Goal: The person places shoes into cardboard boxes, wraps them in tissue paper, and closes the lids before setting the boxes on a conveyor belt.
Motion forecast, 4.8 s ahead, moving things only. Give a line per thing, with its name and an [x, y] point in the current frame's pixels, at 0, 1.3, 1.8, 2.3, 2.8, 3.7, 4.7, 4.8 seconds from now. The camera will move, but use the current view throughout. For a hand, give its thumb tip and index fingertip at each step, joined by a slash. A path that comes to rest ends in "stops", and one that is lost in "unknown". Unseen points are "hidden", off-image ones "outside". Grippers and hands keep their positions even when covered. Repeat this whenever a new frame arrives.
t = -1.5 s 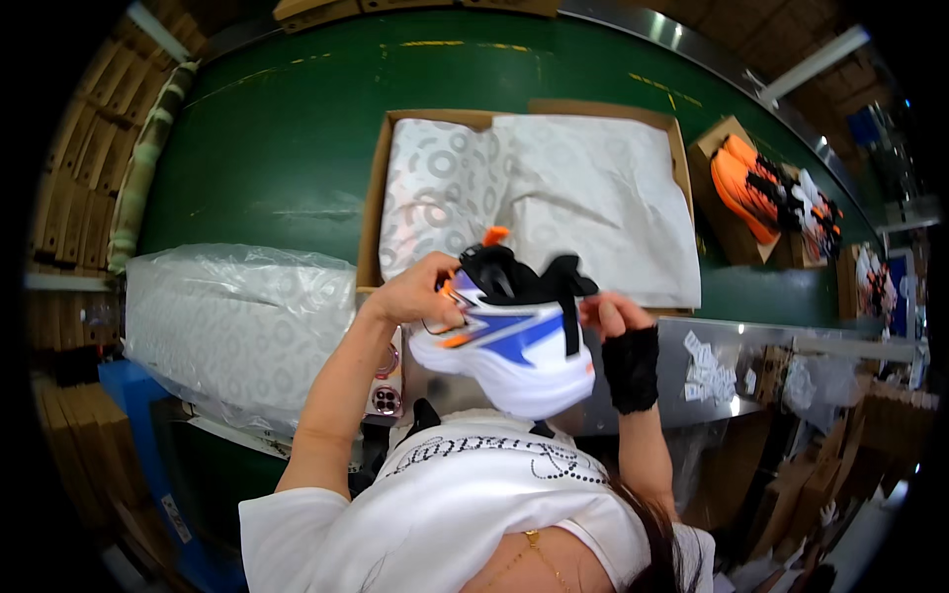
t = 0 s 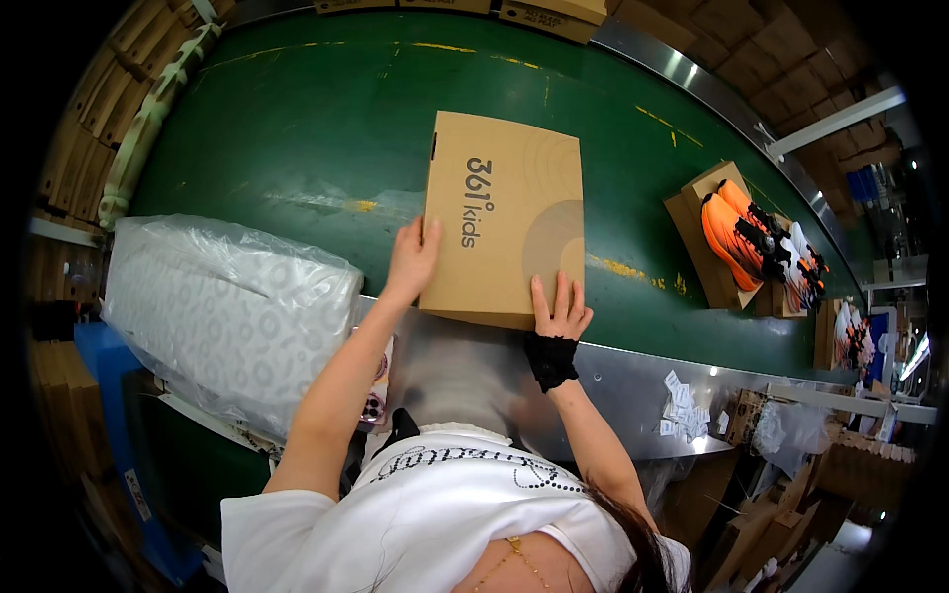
brown 361 kids shoebox: [504, 219] [211, 384] [239, 504] [228, 499] [213, 513] hidden hidden hidden
orange and black sneaker: [733, 240] [733, 240] [733, 240] [733, 240] [733, 240] [660, 332] [543, 427] [543, 427]
orange and black sneaker: [750, 216] [750, 216] [750, 216] [750, 216] [750, 216] [714, 337] [550, 373] [547, 370]
brown 361 kids shoebox: [712, 245] [712, 245] [712, 245] [712, 245] [711, 250] [756, 286] [708, 248] [706, 254]
left hand: [436, 225]/[433, 222] [167, 401]/[199, 349] [243, 540]/[244, 517] [221, 476]/[241, 468] [327, 348]/[326, 339] [676, 330]/[670, 292] [627, 365]/[607, 343] [653, 355]/[642, 315]
right hand: [553, 314]/[535, 281] [567, 327]/[577, 315] [562, 331]/[571, 320] [608, 314]/[612, 307] [693, 288]/[686, 293] [691, 358]/[706, 327] [677, 291]/[698, 272] [664, 307]/[689, 279]

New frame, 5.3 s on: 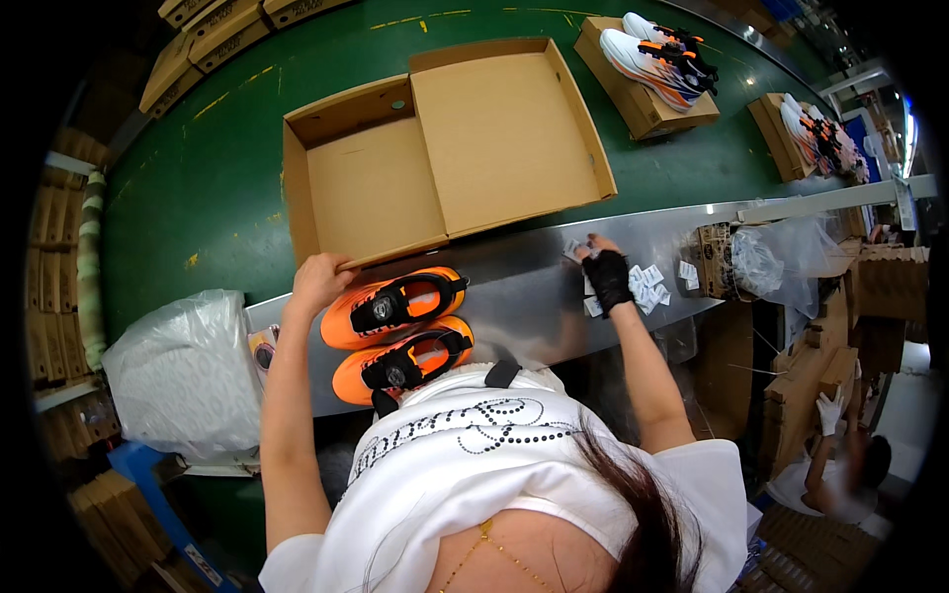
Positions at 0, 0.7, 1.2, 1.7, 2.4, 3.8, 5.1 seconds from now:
orange and black sneaker: [400, 365] [400, 365] [400, 365] [400, 365] [400, 365] [331, 371] [232, 278]
brown 361 kids shoebox: [437, 160] [399, 171] [395, 168] [405, 164] [318, 196] stops
patterned white tissue sheet: hidden hidden [197, 386] [199, 371] [287, 217] [383, 163] [288, 200]
small white desiccant packet: [575, 251] [351, 214] [351, 214] [351, 214] hidden hidden hidden
left hand: [357, 270]/[356, 261] [233, 378]/[217, 378] [213, 379]/[216, 384] [200, 373]/[202, 375] [348, 176]/[329, 150] [243, 238]/[250, 236] [338, 285]/[333, 264]
right hand: [579, 248]/[590, 236] [381, 262]/[370, 222] [378, 279]/[368, 246] [379, 280]/[368, 247] [515, 122]/[517, 132] [404, 366]/[390, 347] [530, 276]/[532, 275]

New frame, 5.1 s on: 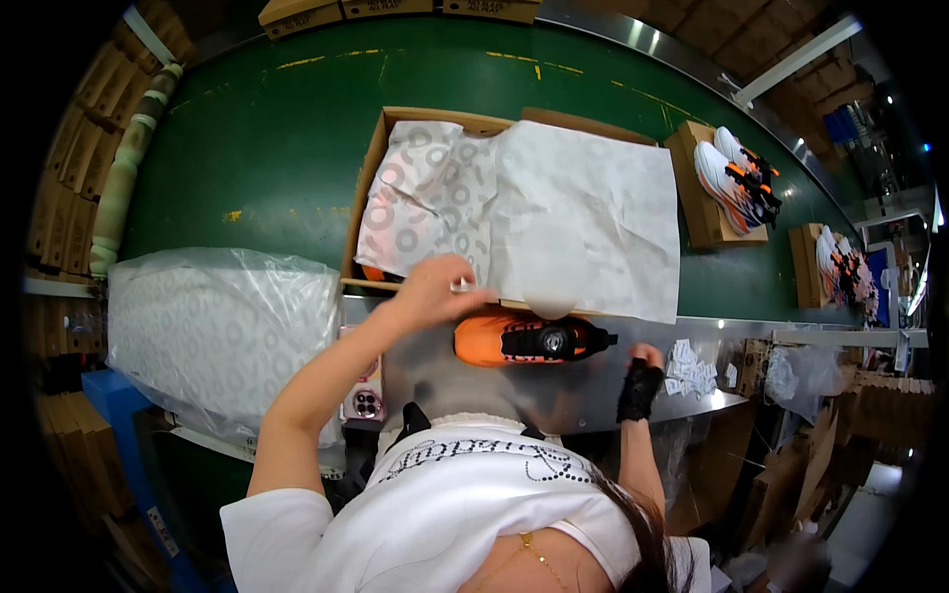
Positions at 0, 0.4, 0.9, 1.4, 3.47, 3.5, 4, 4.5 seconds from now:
orange and black sneaker: [526, 339] [504, 334] [448, 190] [503, 201] stops
brown 361 kids shoebox: [501, 215] [501, 215] [501, 215] [524, 186] [239, 490] [241, 488] [450, 298] [591, 275]
left hand: [484, 309]/[474, 284] [482, 366]/[478, 318] [438, 183]/[436, 184] [410, 197]/[425, 201] [260, 555]/[258, 527] [262, 556]/[258, 524] [408, 380]/[389, 344] [447, 346]/[472, 342]
right hand: [638, 347]/[636, 345] [569, 340]/[554, 307] [537, 347]/[531, 327] [549, 289]/[561, 269] [561, 318]/[579, 296] [561, 318]/[580, 295] [531, 373]/[514, 340] [686, 332]/[665, 316]

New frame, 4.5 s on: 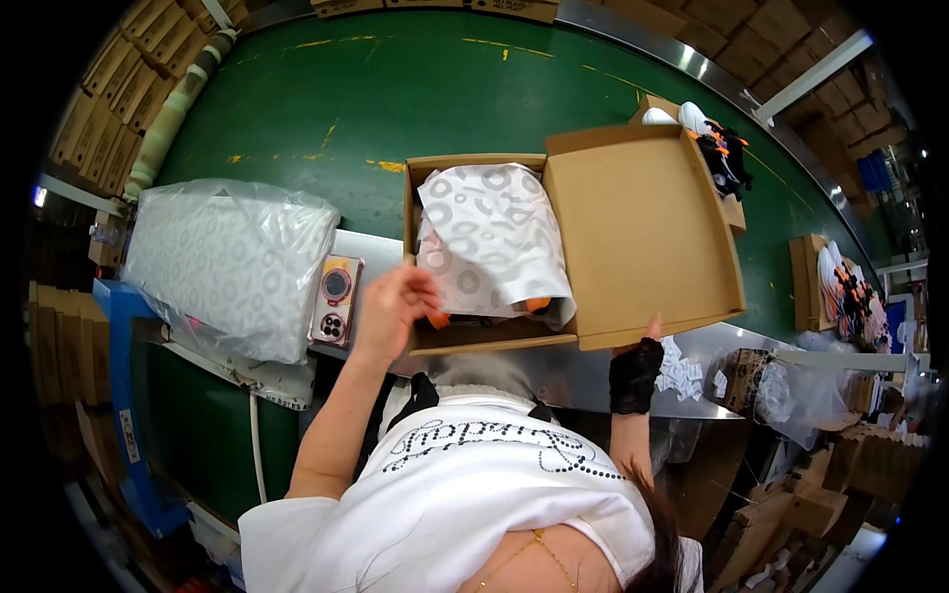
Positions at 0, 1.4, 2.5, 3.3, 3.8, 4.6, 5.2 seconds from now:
orange and black sneaker: [437, 311] [437, 311] [437, 311] [437, 311] [386, 265] hidden hidden
orange and black sneaker: [534, 304] [515, 228] [558, 276] [549, 283] [533, 267] [536, 275] [546, 272]
brown 361 kids shoebox: [571, 245] [509, 216] stops
patterned white tissue sheet: [494, 240] [567, 222] [543, 188] [512, 210] [485, 190] [483, 194] [464, 181]
left hand: [398, 261]/[427, 270] [525, 223]/[523, 238] [496, 321]/[498, 275] [429, 163]/[425, 149] [388, 274]/[388, 262] [454, 226]/[447, 221] [396, 221]/[416, 238]
right hand: [661, 312]/[643, 295] [580, 250]/[597, 235] [545, 322]/[654, 229] [557, 304]/[618, 240] [550, 273]/[589, 220] [559, 278]/[577, 232] [553, 309]/[580, 238]

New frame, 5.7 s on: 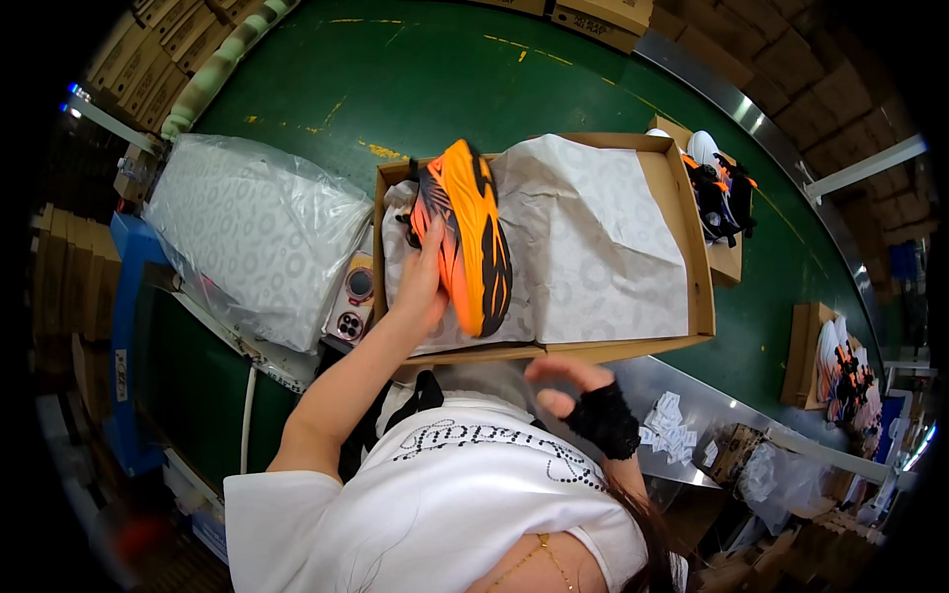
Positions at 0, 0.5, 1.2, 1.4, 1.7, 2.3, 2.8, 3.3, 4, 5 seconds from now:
orange and black sneaker: [466, 237] [532, 245] hidden hidden hidden hidden hidden hidden hidden hidden
brown 361 kids shoebox: [544, 249] [542, 232] [514, 257] [520, 259] [520, 261] [526, 301] [338, 282] [215, 432] [194, 490] hidden
white and blue sneaker: [694, 190] [694, 190] [694, 190] [694, 190] [694, 190] [694, 190] [694, 190] [649, 169] [547, 351] [512, 388]
white and blue sneaker: [721, 178] [721, 178] [721, 178] [721, 178] [721, 178] [721, 178] [721, 178] [702, 160] [628, 325] [531, 343]
brown 361 kids shoebox: [712, 234] [712, 234] [712, 234] [712, 234] [712, 234] [712, 234] [712, 234] [712, 234] [712, 234] [657, 209]
left hand: [441, 219]/[464, 223] [416, 182]/[433, 187] [431, 169]/[429, 186] [429, 172]/[430, 186] [424, 179]/[414, 180] [434, 253]/[467, 256] [233, 330]/[257, 305] [197, 403]/[219, 399] [554, 265]/[547, 252] [571, 298]/[545, 243]
right hand: [541, 401]/[545, 359] [592, 337]/[608, 313] [526, 354]/[520, 328] [476, 367]/[470, 351] [475, 366]/[469, 353] [599, 304]/[630, 252] [615, 279]/[621, 261] [674, 215]/[685, 184] [615, 352]/[623, 320] [674, 248]/[691, 208]

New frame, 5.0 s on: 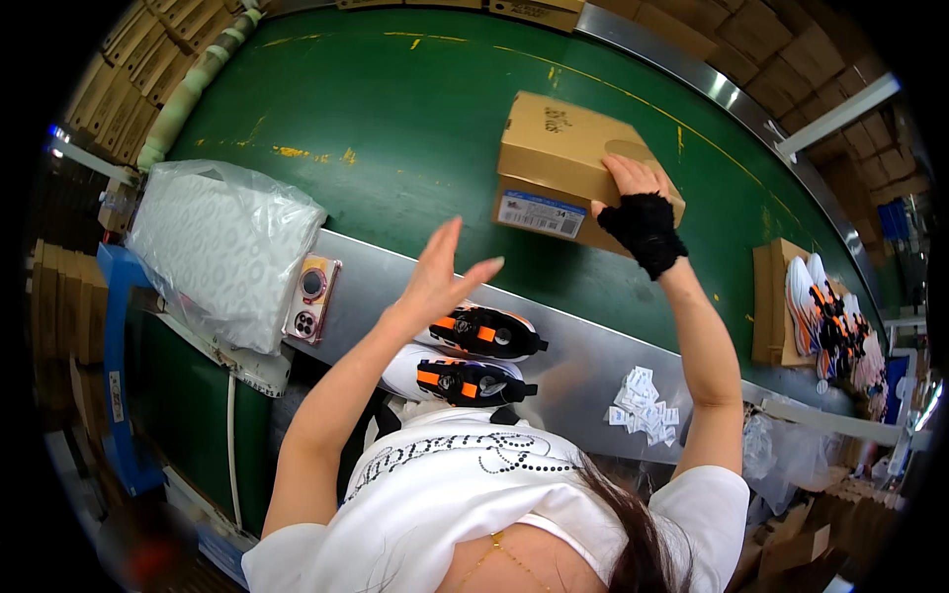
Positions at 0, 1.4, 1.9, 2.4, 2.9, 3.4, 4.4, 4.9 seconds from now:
white and blue sneaker: [457, 380] [457, 380] [457, 380] [457, 380] [457, 380] [457, 380] [457, 380] [409, 314]
brown 361 kids shoebox: [583, 170] [613, 187] [543, 205] stops
small white desiccant packet: hidden [716, 435] [689, 419] [701, 328] [432, 182] [432, 182] hidden hidden
small white desiccant packet: hidden [716, 445] [691, 423] [707, 340] [633, 330] [567, 351] stops
patterned white tissue sheet: hidden hidden hidden [235, 215] [221, 240] [220, 209] [533, 219] [535, 197]
left hand: [488, 265]/[458, 216] [544, 265]/[548, 220] [448, 258]/[439, 251] [288, 225]/[283, 215] [259, 269]/[245, 260] [188, 187]/[193, 191] [347, 180]/[346, 187] [371, 163]/[375, 158]
right hand: [598, 203]/[608, 158] [594, 266]/[647, 246] [673, 414]/[682, 406] [686, 326]/[703, 321] [639, 330]/[646, 333] [600, 343]/[622, 337] [616, 350]/[651, 341] [444, 354]/[465, 354]

